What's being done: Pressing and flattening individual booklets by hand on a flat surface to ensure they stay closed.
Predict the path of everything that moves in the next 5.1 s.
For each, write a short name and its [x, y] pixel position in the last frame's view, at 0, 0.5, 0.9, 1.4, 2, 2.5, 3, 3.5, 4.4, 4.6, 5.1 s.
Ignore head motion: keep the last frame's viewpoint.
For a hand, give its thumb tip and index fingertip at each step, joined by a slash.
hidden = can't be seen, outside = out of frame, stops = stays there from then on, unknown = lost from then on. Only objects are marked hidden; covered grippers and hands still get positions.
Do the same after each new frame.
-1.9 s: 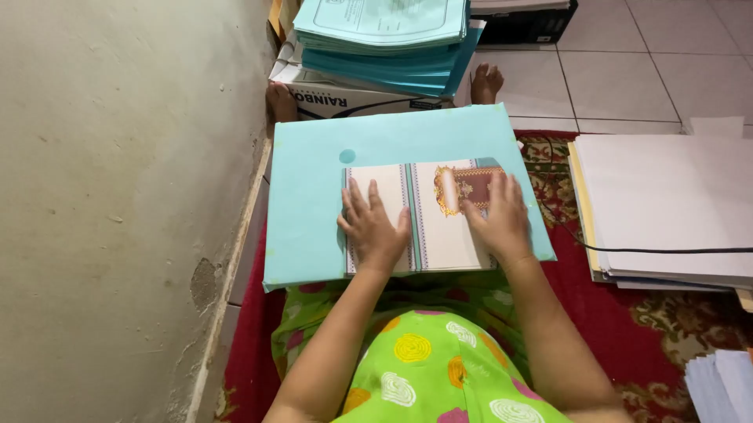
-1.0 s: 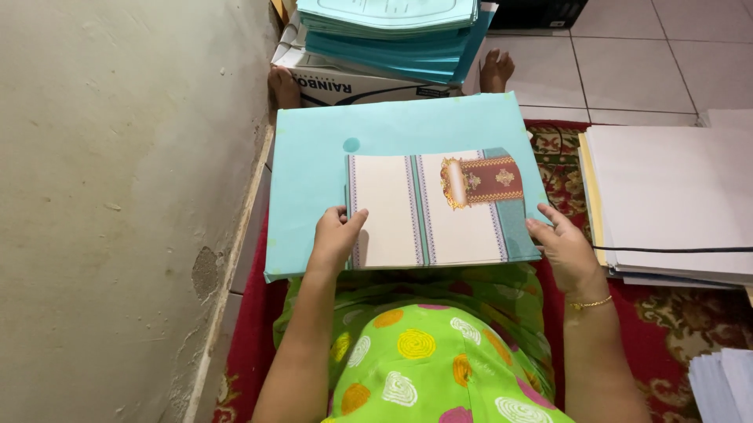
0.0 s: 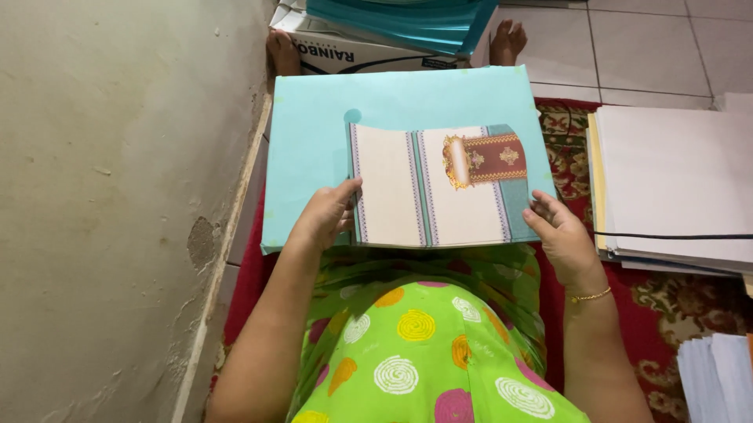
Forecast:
stack of cream and teal patterned booklets: [440, 187] [432, 200] [440, 205] [443, 208] [443, 195] [458, 181] [479, 175] stops
left hand: [367, 180]/[361, 196] [357, 269]/[352, 267] [358, 250]/[358, 247] [378, 221]/[371, 210] [368, 193]/[359, 184] [414, 187]/[385, 152] [451, 191]/[436, 151] [460, 199]/[431, 160] stops
right hand: [524, 211]/[539, 189] [452, 170]/[458, 146] [400, 168]/[406, 135] [398, 168]/[402, 138] [405, 271]/[394, 210] [435, 175]/[410, 170] [473, 166]/[444, 162] [471, 162]/[452, 155] [461, 163]/[452, 157] [457, 169]/[457, 140] [454, 164]/[451, 151]

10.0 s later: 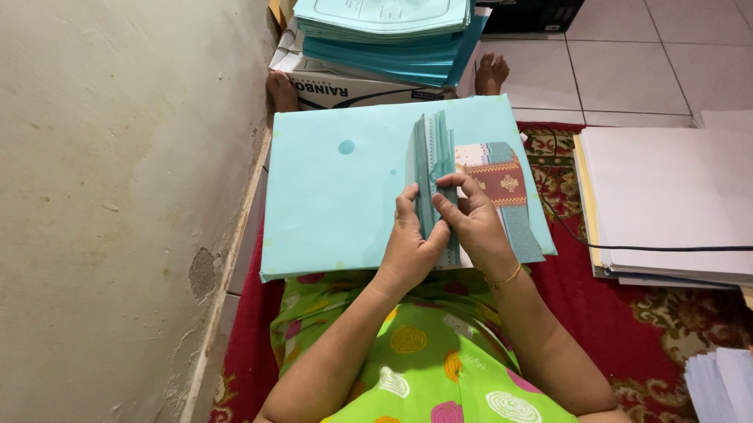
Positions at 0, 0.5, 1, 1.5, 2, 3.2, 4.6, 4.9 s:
left hand: [445, 222]/[420, 189] [447, 217]/[422, 190] [456, 221]/[419, 184] [432, 204]/[420, 184] [449, 218]/[422, 185] [447, 219]/[422, 185] [439, 217]/[418, 185] [430, 219]/[419, 190]
right hand: [435, 192]/[438, 177] [440, 194]/[444, 182] [447, 194]/[446, 178] [449, 192]/[447, 174] [451, 190]/[444, 179] [447, 194]/[448, 174] stops

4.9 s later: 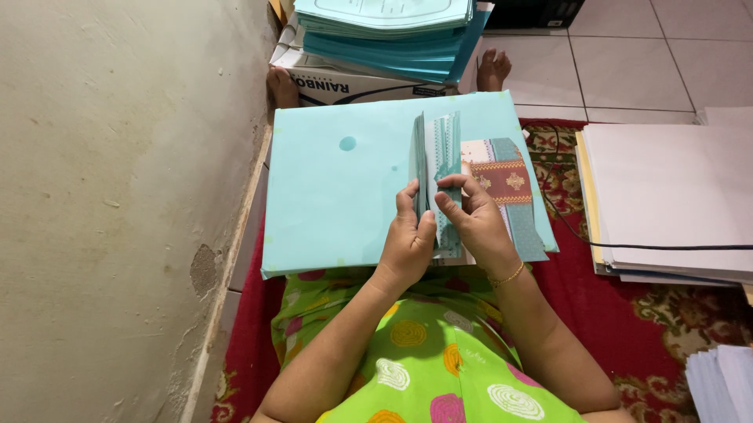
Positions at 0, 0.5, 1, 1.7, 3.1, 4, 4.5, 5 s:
stack of cream and teal patterned booklets: [471, 197] [471, 198] [452, 201] [461, 170] [343, 134] [355, 143] [340, 132] [334, 123]
left hand: [431, 217]/[420, 187] [433, 214]/[420, 184] [349, 185]/[362, 181] [336, 211]/[329, 189] [281, 155]/[262, 142] [293, 178]/[285, 180] [278, 155]/[269, 151] [277, 146]/[261, 141]
right hand: [443, 193]/[444, 183] [437, 196]/[442, 181] [443, 209]/[437, 176] [539, 176]/[551, 166] [395, 150]/[420, 129] [439, 161]/[440, 146] [410, 148]/[416, 126] [400, 148]/[412, 109]

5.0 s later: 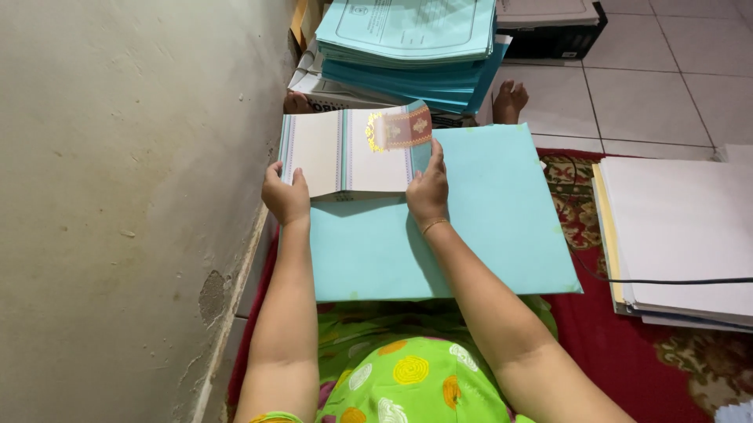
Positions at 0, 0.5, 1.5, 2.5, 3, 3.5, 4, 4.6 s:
left hand: [296, 171]/[280, 166] [305, 171]/[268, 162] [445, 264]/[415, 228] [443, 262]/[413, 224] [441, 258]/[408, 222] [443, 260]/[409, 223] [443, 262]/[410, 225] [444, 265]/[417, 227]
right hand: [420, 178]/[434, 140] [426, 182]/[423, 137] [493, 276]/[499, 252] [453, 257]/[476, 226] [457, 289]/[480, 252] [451, 229]/[472, 200] [450, 206]/[469, 181] [456, 226]/[475, 197]

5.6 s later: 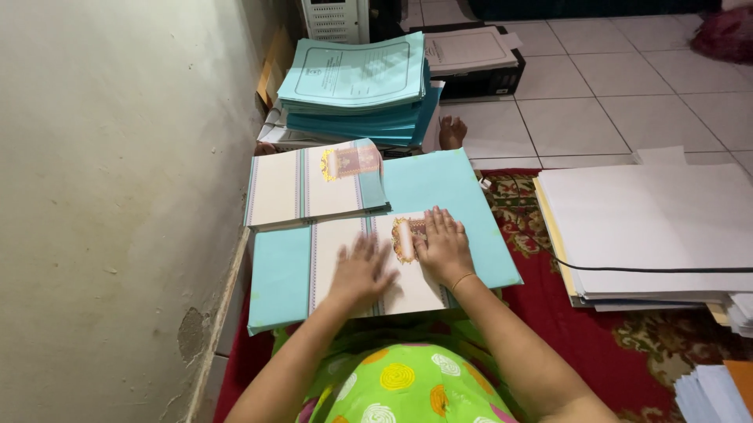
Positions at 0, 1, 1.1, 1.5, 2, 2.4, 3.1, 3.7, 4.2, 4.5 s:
left hand: [399, 272]/[390, 243] [420, 304]/[421, 269] [395, 270]/[386, 240] [422, 293]/[416, 259] [429, 304]/[416, 266] [413, 277]/[386, 241] [427, 310]/[424, 270] [426, 295]/[422, 260] [427, 298]/[415, 262] [387, 246]/[368, 224]

